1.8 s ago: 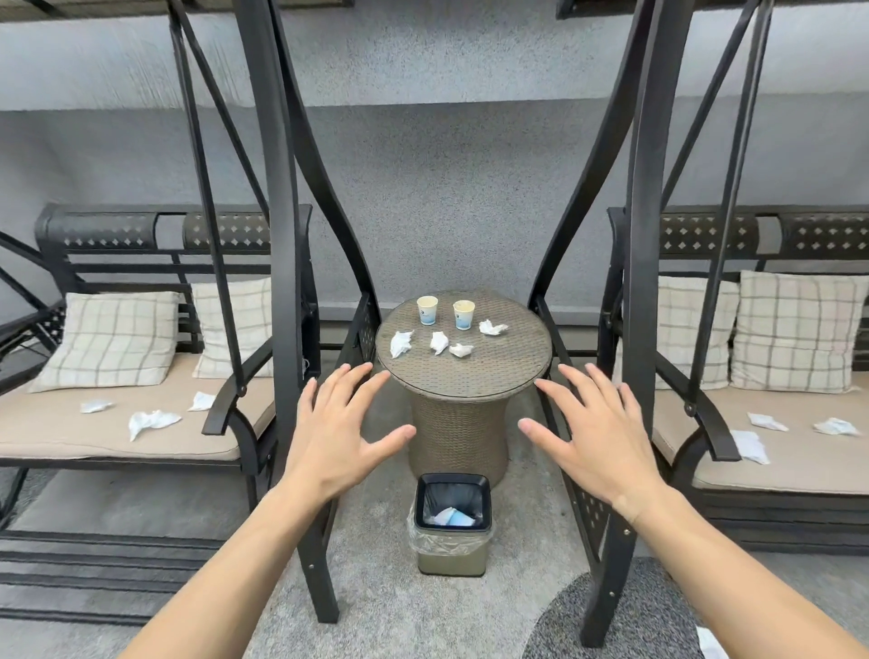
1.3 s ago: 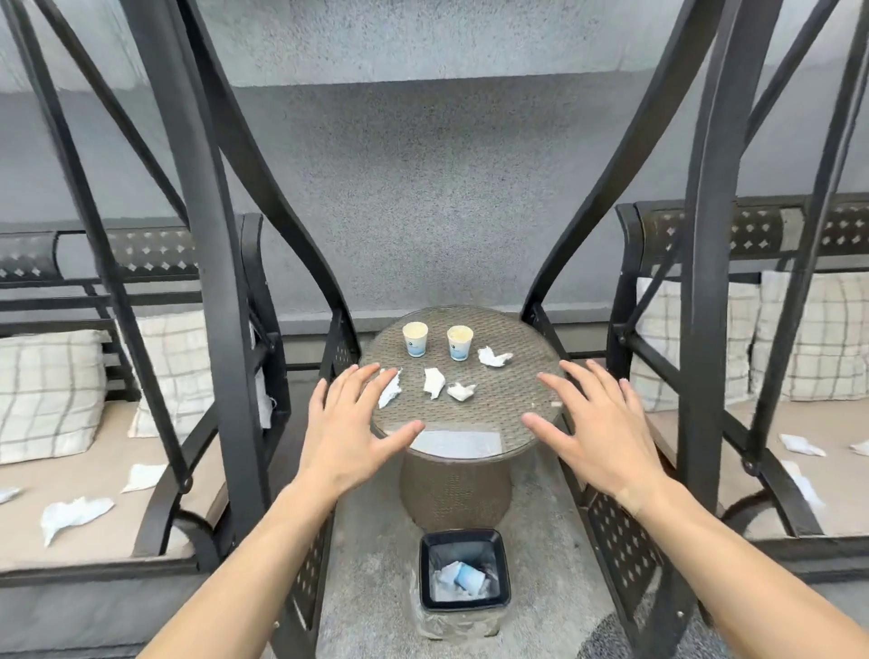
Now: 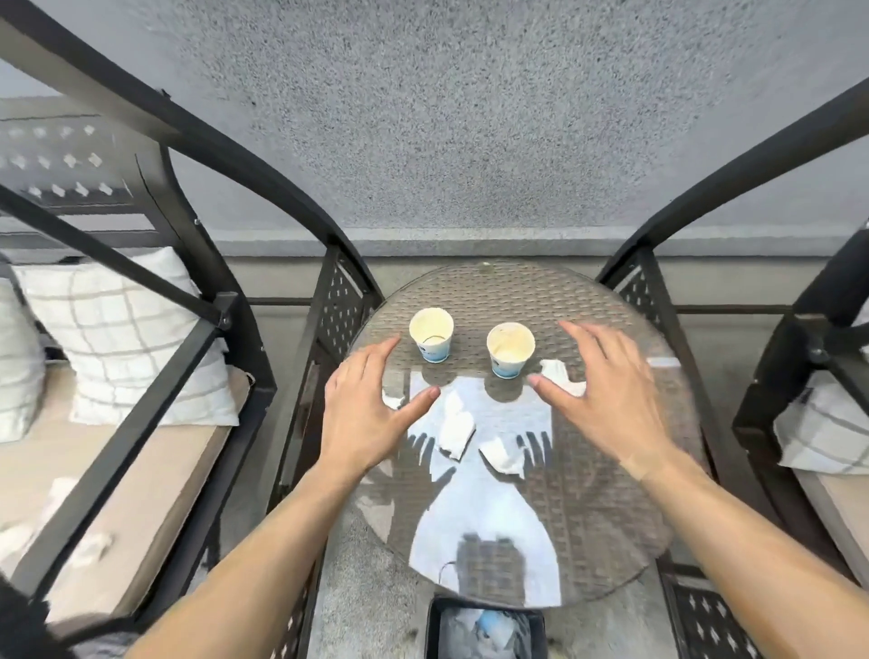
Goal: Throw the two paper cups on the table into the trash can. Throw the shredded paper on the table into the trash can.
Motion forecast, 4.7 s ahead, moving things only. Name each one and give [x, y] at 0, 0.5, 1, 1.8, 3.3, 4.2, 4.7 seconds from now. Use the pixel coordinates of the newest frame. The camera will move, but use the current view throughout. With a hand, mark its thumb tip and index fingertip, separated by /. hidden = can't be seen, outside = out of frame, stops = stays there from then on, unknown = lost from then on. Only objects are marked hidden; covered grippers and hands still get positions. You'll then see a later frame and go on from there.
paper cup with blue print: [432, 334] [432, 331] [436, 332] [426, 355] [456, 639] [455, 648] [455, 648]
paper cup with blue print: [509, 349] [510, 347] [510, 345] [540, 372] [504, 651] outside outside
left hand: [432, 382]/[394, 333] [444, 355]/[405, 313] [448, 347]/[421, 315] [432, 410]/[396, 345] outside/[442, 639] outside/[446, 646] [450, 628]/[430, 586]
right hand: [531, 373]/[564, 320] [495, 365]/[532, 318] [496, 360]/[519, 319] [511, 416]/[561, 345] outside/[511, 638] outside/[528, 643] [560, 638]/[565, 588]

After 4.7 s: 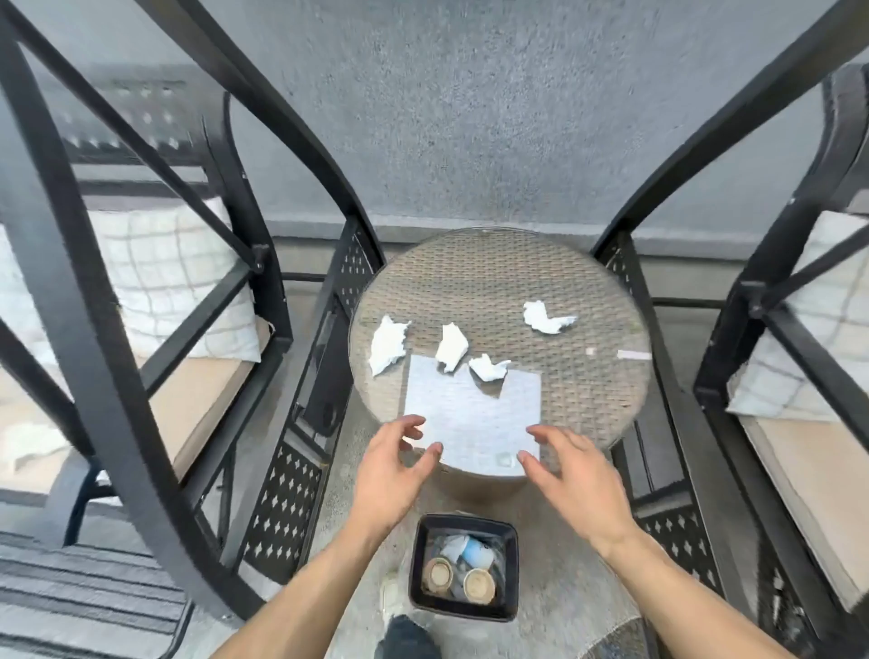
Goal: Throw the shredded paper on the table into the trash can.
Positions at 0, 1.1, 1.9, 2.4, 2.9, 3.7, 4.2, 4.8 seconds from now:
long crumpled white tissue: [388, 344] [394, 339] [447, 345] [488, 372] [494, 375] [456, 385] [465, 485] [445, 540]
folded white tissue scrap: [451, 347] [446, 344] [502, 314] [538, 328] [535, 327] [528, 379] [533, 495] [492, 556]
small crumpled white tissue: [489, 368] [489, 368] [489, 368] [497, 376] [497, 376] [457, 385] [466, 483] [446, 540]
curved crumpled white tissue: [546, 319] [546, 319] [546, 319] [537, 312] [535, 327] [528, 379] [533, 497] [492, 558]
left hand: [439, 445]/[426, 420] [396, 359]/[395, 323] [457, 353]/[455, 340] [487, 381]/[502, 364] [492, 377]/[492, 370] [457, 394]/[450, 382] [470, 496]/[457, 490] [439, 547]/[435, 531]
right hand: [522, 453]/[529, 428] [445, 358]/[448, 325] [511, 323]/[508, 313] [537, 335]/[537, 327] [542, 339]/[536, 314] [527, 391]/[533, 379] [534, 504]/[532, 480] [501, 570]/[496, 543]

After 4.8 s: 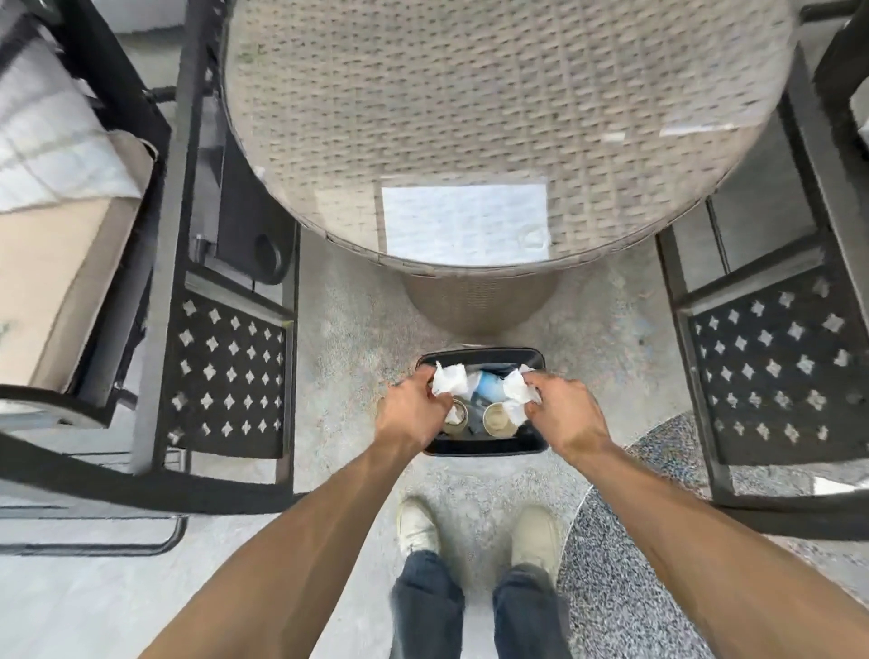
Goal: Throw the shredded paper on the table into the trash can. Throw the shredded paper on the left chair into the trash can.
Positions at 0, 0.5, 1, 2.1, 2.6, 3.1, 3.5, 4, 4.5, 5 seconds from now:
folded white tissue scrap: [517, 390] [501, 401] [489, 390] hidden hidden hidden hidden hidden hidden hidden
curved crumpled white tissue: [517, 391] [501, 402] [489, 390] hidden hidden hidden hidden hidden hidden hidden
left hand: [444, 390]/[436, 373] [452, 408]/[435, 400] [433, 402]/[430, 391] unknown
right hand: [532, 403]/[521, 373] [507, 408]/[512, 386] [500, 399]/[505, 375] unknown

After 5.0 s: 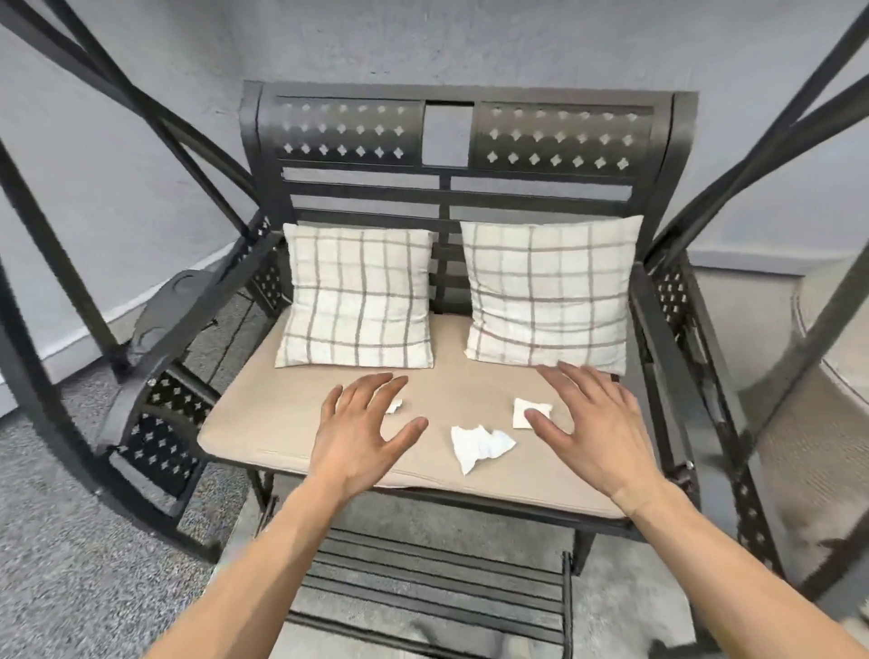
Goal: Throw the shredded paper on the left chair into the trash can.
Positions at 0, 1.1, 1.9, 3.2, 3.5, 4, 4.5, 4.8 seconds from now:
tiny white tissue scrap: [394, 405] [387, 401] [523, 423] [590, 390] [712, 471] outside outside outside
large crumpled white tissue: [479, 446] [466, 446] [573, 458] [653, 423] [814, 538] outside outside outside
square white tissue piece: [531, 413] [531, 413] [535, 413] [589, 392] [707, 469] outside outside outside
twisted white tissue scrap: [580, 456] [580, 456] [578, 465] [652, 425] [811, 538] outside outside outside
left hand: [421, 419]/[404, 377] [399, 415]/[394, 403] [521, 423]/[529, 427] [585, 396]/[594, 388] [715, 486]/[737, 478] outside outside outside
right hand: [531, 411]/[542, 366] [467, 455]/[463, 439] [583, 462]/[572, 453] [664, 430]/[664, 402] [843, 562]/[849, 524] outside outside outside

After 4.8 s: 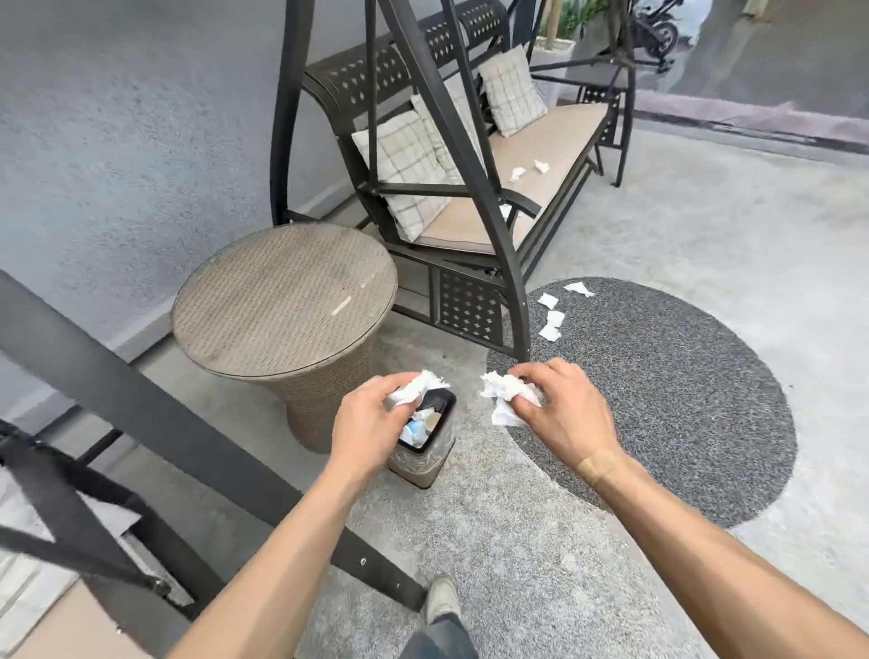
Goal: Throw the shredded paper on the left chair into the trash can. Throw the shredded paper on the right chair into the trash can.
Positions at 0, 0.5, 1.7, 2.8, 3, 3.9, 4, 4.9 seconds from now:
tiny white tissue scrap: [415, 387] [399, 296] [380, 347] [404, 413] [404, 401] hidden hidden hidden
large crumpled white tissue: [508, 395] [471, 286] [403, 329] [414, 401] [414, 393] hidden hidden hidden
square white tissue piece: [418, 386] [401, 293] [381, 344] [404, 412] [405, 400] hidden hidden hidden
twisted white tissue scrap: [508, 395] [471, 287] [403, 328] [414, 402] [415, 393] hidden hidden hidden
left hand: [419, 395]/[421, 373] [405, 298]/[404, 286] [382, 351]/[376, 345] [408, 416]/[391, 415] [404, 405]/[388, 403] [416, 203]/[393, 192] [430, 186]/[409, 174] [643, 124]/[627, 113]
right hand: [513, 393]/[510, 374] [473, 285]/[471, 273] [406, 331]/[396, 324] [420, 403]/[413, 393] [419, 386]/[411, 377] [442, 191]/[438, 177] [463, 174]/[460, 160] [704, 131]/[708, 123]

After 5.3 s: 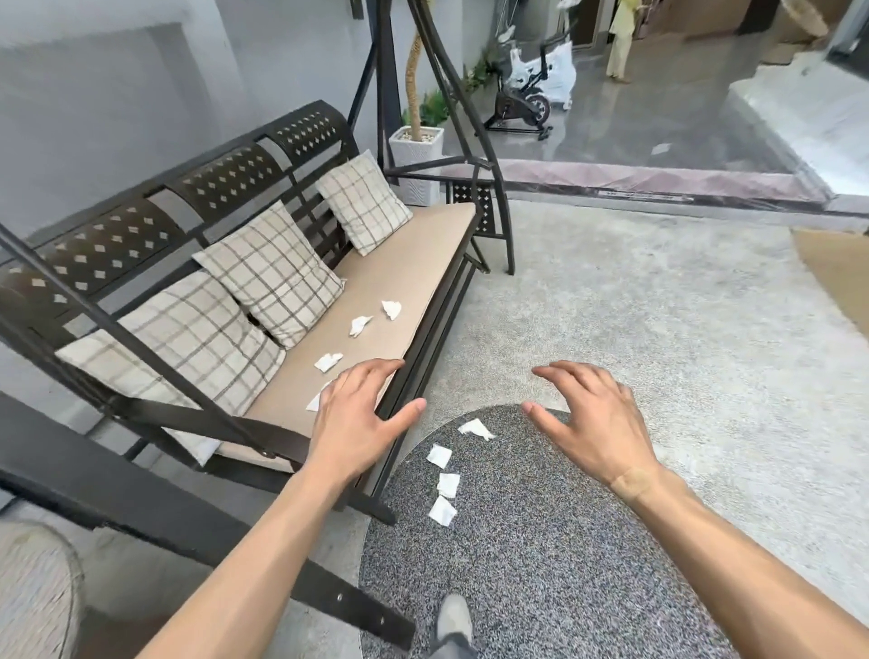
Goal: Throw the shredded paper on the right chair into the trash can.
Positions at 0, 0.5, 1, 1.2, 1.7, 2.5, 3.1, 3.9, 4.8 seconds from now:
flat white tissue piece: [316, 401] [316, 401] [316, 401] [316, 401] [316, 401] [316, 401] [333, 396] [343, 354] [319, 311]
folded white tissue scrap: [329, 361] [329, 361] [329, 361] [329, 361] [329, 361] [329, 361] [329, 361] [342, 357] [318, 311]
narrow crumpled white tissue: [360, 325] [360, 325] [360, 325] [360, 325] [360, 325] [360, 325] [360, 325] [359, 337] [342, 284]
small crumpled white tissue: [391, 310] [391, 310] [391, 310] [391, 310] [391, 310] [391, 310] [392, 318] [360, 338] [342, 285]
left hand: [423, 395]/[405, 358] [430, 287]/[411, 264] [396, 241]/[375, 229] [387, 227]/[363, 219] [347, 259]/[317, 258] [339, 360]/[312, 362] [349, 397]/[338, 394] [348, 357]/[342, 360] [326, 312]/[321, 310]
right hand: [524, 400]/[534, 364] [487, 283]/[493, 267] [437, 226]/[438, 217] [423, 212]/[419, 204] [375, 237]/[365, 234] [362, 315]/[352, 307] [390, 318]/[384, 319] [364, 340]/[347, 338] [350, 290]/[341, 293]

